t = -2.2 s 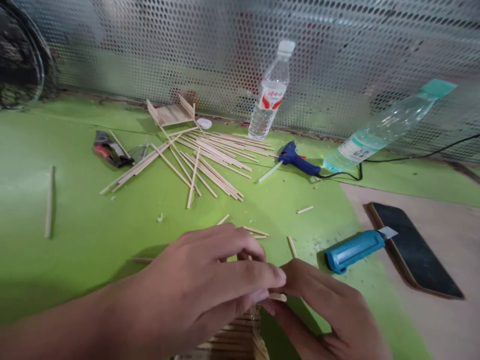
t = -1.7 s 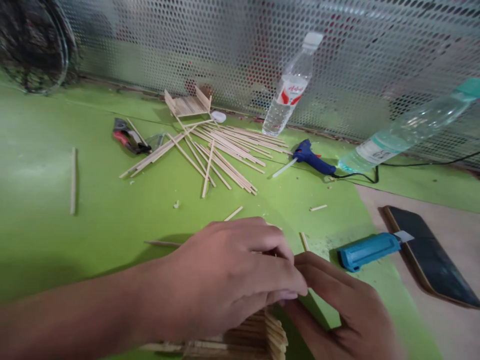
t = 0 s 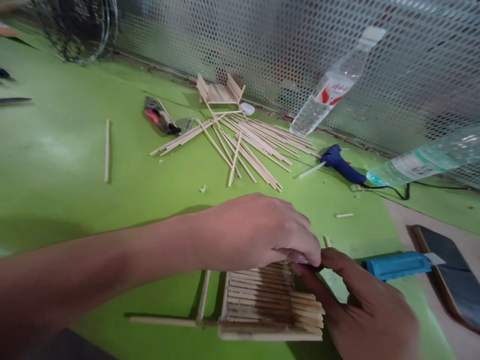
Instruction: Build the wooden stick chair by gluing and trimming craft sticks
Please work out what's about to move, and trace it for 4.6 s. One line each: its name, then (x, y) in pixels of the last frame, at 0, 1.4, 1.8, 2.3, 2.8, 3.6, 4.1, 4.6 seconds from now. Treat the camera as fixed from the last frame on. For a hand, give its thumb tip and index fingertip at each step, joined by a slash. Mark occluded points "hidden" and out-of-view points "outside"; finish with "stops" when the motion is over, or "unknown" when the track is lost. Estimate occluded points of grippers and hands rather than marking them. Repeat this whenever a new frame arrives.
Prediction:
short wooden stick piece: hidden (310, 267) (334, 271) hidden hidden hidden (360, 256) (320, 267)
left hand: (305, 253)/(314, 267) (296, 250)/(312, 258) (297, 257)/(311, 262) (300, 258)/(314, 255) (300, 257)/(303, 259) (299, 258)/(303, 260) (298, 256)/(304, 256) (300, 260)/(307, 263)
right hand: (302, 260)/(304, 263) (299, 263)/(306, 266) (321, 268)/(329, 271) (344, 264)/(336, 279) (298, 264)/(298, 267) (307, 263)/(307, 272) (337, 253)/(322, 244) (313, 270)/(307, 249)

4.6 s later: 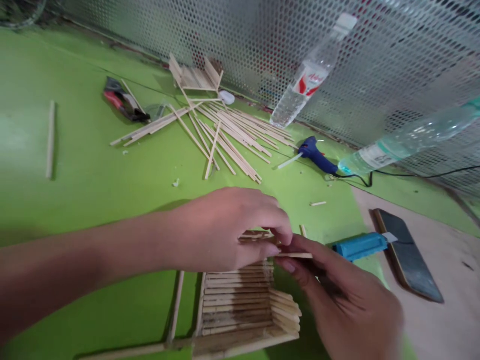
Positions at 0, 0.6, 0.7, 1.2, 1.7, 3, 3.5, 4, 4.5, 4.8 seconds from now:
short wooden stick piece: (295, 255) (287, 252) (287, 252) (285, 255) (282, 256) hidden hidden hidden hidden hidden
short wooden stick piece: (304, 231) (304, 231) (304, 231) (304, 231) (304, 231) (304, 231) (292, 259) (288, 258) stops
right hand: (288, 259)/(283, 239) (288, 254)/(284, 240) (288, 255)/(284, 239) (287, 258)/(293, 248) (284, 258)/(288, 253) (315, 246)/(304, 227) (290, 261)/(292, 252) (282, 261)/(290, 258) stops

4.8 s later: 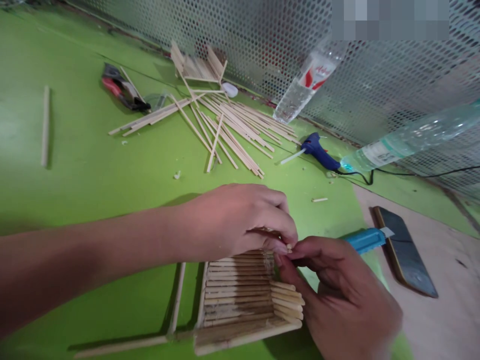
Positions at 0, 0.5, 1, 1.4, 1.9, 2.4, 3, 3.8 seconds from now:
short wooden stick piece: (319, 200) (319, 200) (323, 211) (326, 219) (322, 252) (308, 260) hidden hidden
left hand: (285, 244)/(290, 249) (285, 245)/(287, 252) (288, 248)/(287, 256) (287, 247)/(285, 253) (286, 245)/(291, 252) (282, 246)/(293, 257) (295, 254)/(301, 258) (295, 251)/(300, 260)
right hand: (282, 255)/(295, 250) (323, 252)/(321, 247) (327, 213)/(318, 214) (337, 220)/(326, 220) (325, 241)/(310, 244) (287, 254)/(288, 264) (301, 250)/(283, 240) (288, 255)/(294, 258)

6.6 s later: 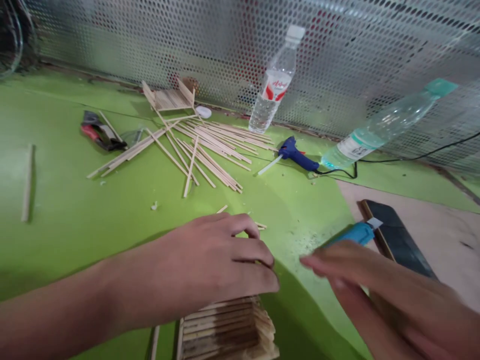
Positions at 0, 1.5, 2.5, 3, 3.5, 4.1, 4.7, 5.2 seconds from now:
short wooden stick piece: hidden (290, 242) (268, 280) (261, 280) (261, 278) (258, 276) (261, 277) hidden
left hand: (252, 287)/(277, 289) (254, 276)/(265, 268) (253, 269)/(266, 262) (259, 273)/(263, 261) (256, 271)/(262, 264) (254, 267)/(263, 262) (255, 263)/(271, 268) (258, 263)/(261, 268)
right hand: (313, 294)/(301, 274) (294, 245)/(284, 238) (266, 282)/(264, 286) unknown

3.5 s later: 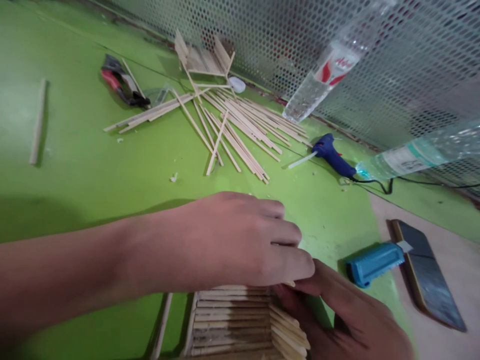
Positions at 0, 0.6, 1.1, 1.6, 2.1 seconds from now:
left hand: (292, 277)/(291, 268) (286, 271)/(292, 266) (290, 267)/(302, 275) (292, 268)/(293, 273) unknown

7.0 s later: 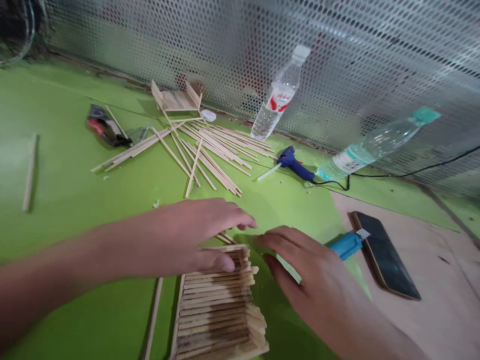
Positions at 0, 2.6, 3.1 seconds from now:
left hand: (241, 269)/(254, 225) (248, 270)/(238, 278) (248, 270)/(241, 278)

